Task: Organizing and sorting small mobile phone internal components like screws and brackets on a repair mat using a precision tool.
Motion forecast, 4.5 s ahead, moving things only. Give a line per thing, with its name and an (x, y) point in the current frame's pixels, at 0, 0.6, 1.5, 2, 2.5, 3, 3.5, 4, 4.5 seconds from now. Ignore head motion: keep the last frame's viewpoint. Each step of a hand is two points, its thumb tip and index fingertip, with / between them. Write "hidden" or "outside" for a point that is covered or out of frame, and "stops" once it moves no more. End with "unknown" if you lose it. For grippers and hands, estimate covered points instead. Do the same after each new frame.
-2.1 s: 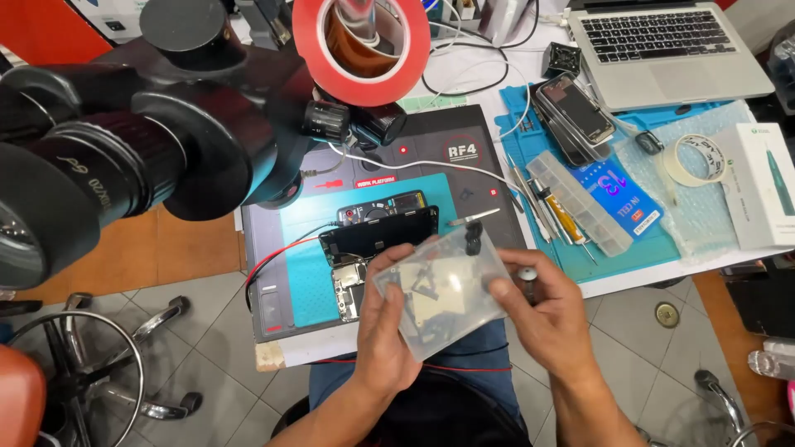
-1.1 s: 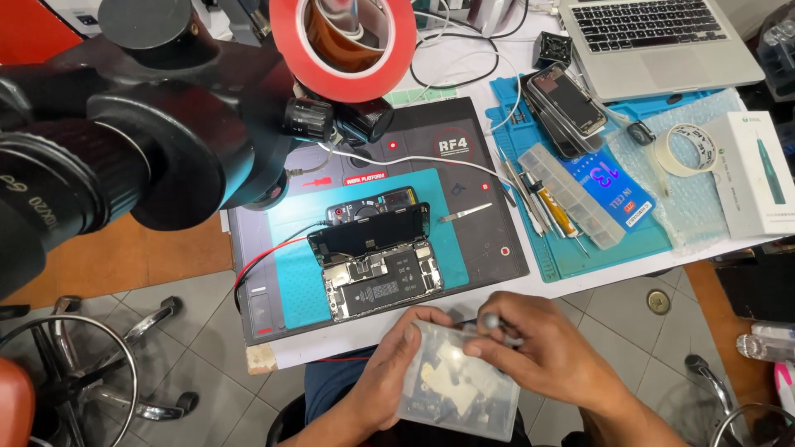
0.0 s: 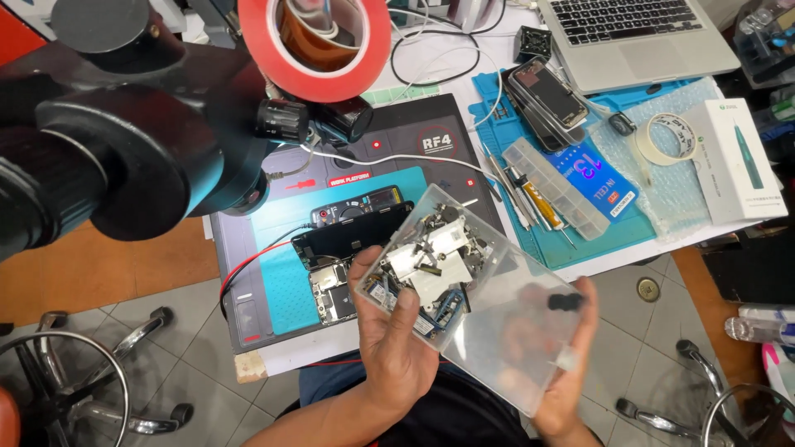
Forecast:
clear plastic hinged parts box: (466, 296) (503, 228) (466, 182) stops
silver metal shield plates: (429, 263) (471, 238) (482, 195) (478, 189) (496, 169) (494, 192) (492, 214) (490, 235) (489, 230)
left hand: (405, 295)/(380, 253) (453, 299)/(433, 260) (469, 369)/(479, 332) (295, 289)/(284, 283) (308, 286)/(293, 279) (310, 285)/(294, 276) (314, 287)/(297, 277) stops
right hand: (506, 380)/(581, 287) (578, 237)/(564, 212) (498, 126)/(526, 82) (464, 217)/(475, 154) (476, 179)/(476, 149) (480, 216)/(470, 203) (454, 238)/(462, 181) (477, 254)/(488, 172) (484, 239)/(490, 202)

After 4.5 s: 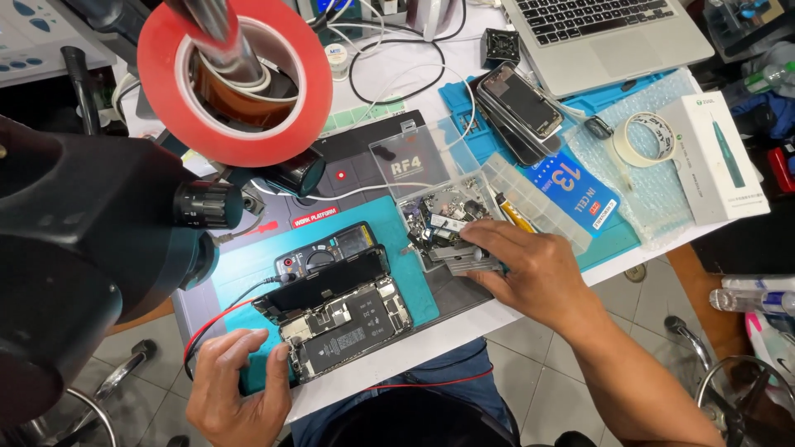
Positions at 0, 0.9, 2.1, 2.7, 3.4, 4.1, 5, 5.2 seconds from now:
silver metal shield plates: (467, 260) (469, 211) (446, 195) (451, 200) (455, 193) (456, 197) (455, 200) (460, 192)
right hand: (462, 272)/(464, 234) (474, 244)/(458, 182) (470, 214)/(449, 179) (447, 233)/(434, 160) (429, 216)/(424, 141) (439, 229)/(431, 154) (449, 245)/(432, 166) (455, 237)/(451, 158)

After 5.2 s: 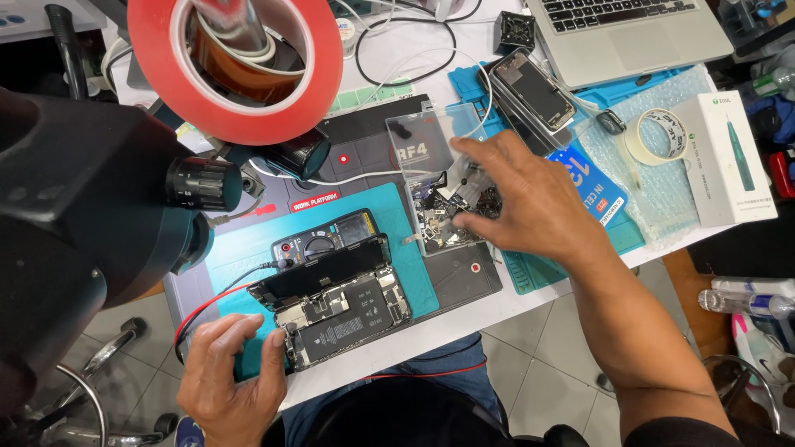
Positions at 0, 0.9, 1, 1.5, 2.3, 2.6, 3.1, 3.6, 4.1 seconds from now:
grey precision screwdriver: hidden hidden (488, 249) (543, 194) (487, 203) (498, 211) (516, 228) (520, 229) (523, 229)
left hand: (281, 329)/(259, 322) (282, 330)/(262, 320) (282, 332)/(261, 322) (281, 331)/(261, 320) (276, 328)/(256, 320) (273, 328)/(253, 320) (411, 286)/(395, 266) (442, 230)/(440, 215) (451, 225)/(446, 223)
right hand: (456, 225)/(456, 142) (509, 228)/(456, 216) (516, 234)/(463, 218) (536, 200)/(526, 192) (488, 211)/(513, 190) (502, 218)/(532, 202) (520, 233)/(560, 223) (529, 232)/(577, 222) (530, 232)/(575, 223)

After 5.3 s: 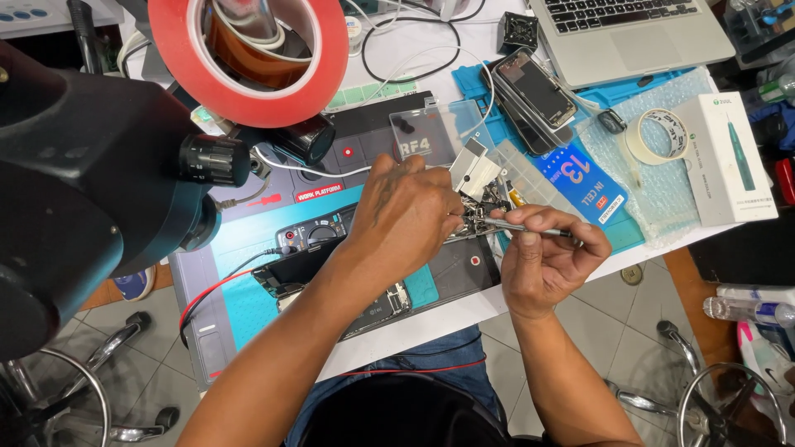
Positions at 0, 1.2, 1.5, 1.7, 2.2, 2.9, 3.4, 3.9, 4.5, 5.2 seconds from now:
grey precision screwdriver: (524, 228) (449, 193) (479, 207) (466, 192) (480, 203) (463, 196) (465, 191) (465, 193) (459, 190) (476, 192)
left hand: (453, 221)/(445, 227) (353, 297)/(321, 290) (263, 324)/(244, 317) (264, 319)/(232, 300) (268, 316)/(243, 303) (266, 312)/(244, 300) (268, 311)/(250, 299) stops
right hand: (533, 232)/(579, 227) (459, 196)/(457, 185) (496, 208)/(487, 190) (485, 196)/(489, 180) (494, 203)/(491, 184) (479, 201)/(480, 184) (477, 194)/(478, 180) (479, 197)/(482, 178) (469, 190)/(471, 175) (494, 198)/(504, 179)

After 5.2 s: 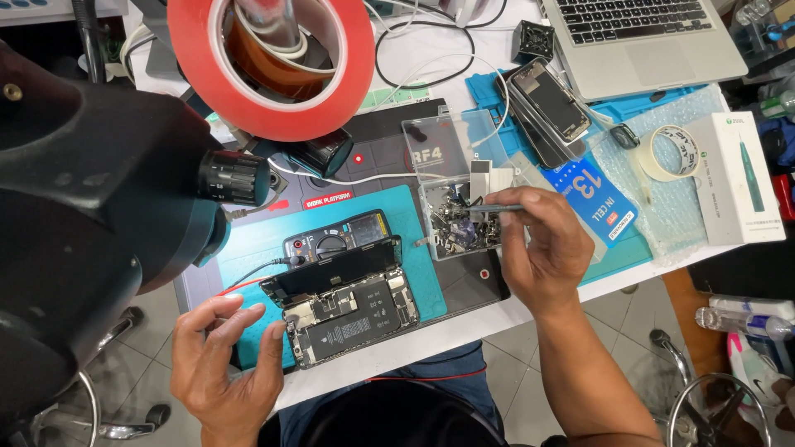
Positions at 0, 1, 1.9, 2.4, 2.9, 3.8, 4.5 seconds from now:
grey precision screwdriver: (494, 207) (524, 181) (478, 202) (474, 207) (478, 231) (487, 200) (479, 211)
right hand: (511, 214)/(526, 197) (502, 198)/(528, 162) (465, 211)/(484, 179) (462, 212)/(480, 186) (466, 244)/(479, 204) (471, 205)/(496, 182) (470, 217)/(483, 190)

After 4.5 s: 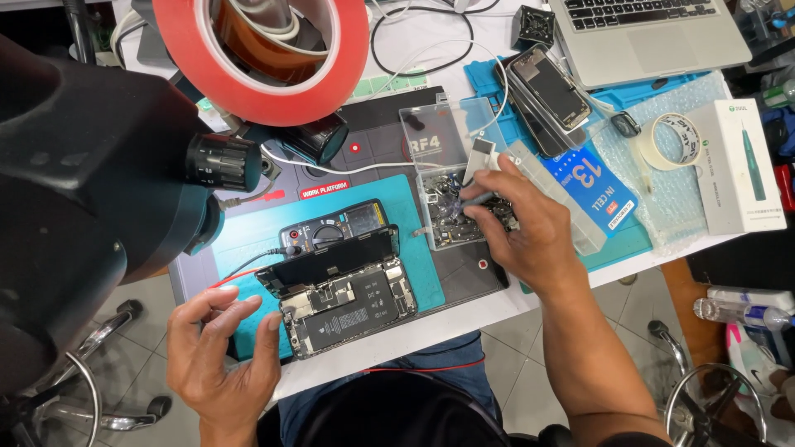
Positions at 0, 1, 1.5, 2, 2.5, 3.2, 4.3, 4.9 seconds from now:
grey precision screwdriver: (476, 200) (484, 189) (523, 205) (543, 196) (535, 195) (549, 203) (512, 197) (512, 202)
right hand: (467, 206)/(480, 178) (473, 198)/(487, 167) (524, 216)/(552, 184) (503, 216)/(520, 198) (486, 222)/(526, 177) (537, 212)/(567, 176) (503, 209)/(509, 174) (507, 215)/(510, 178)

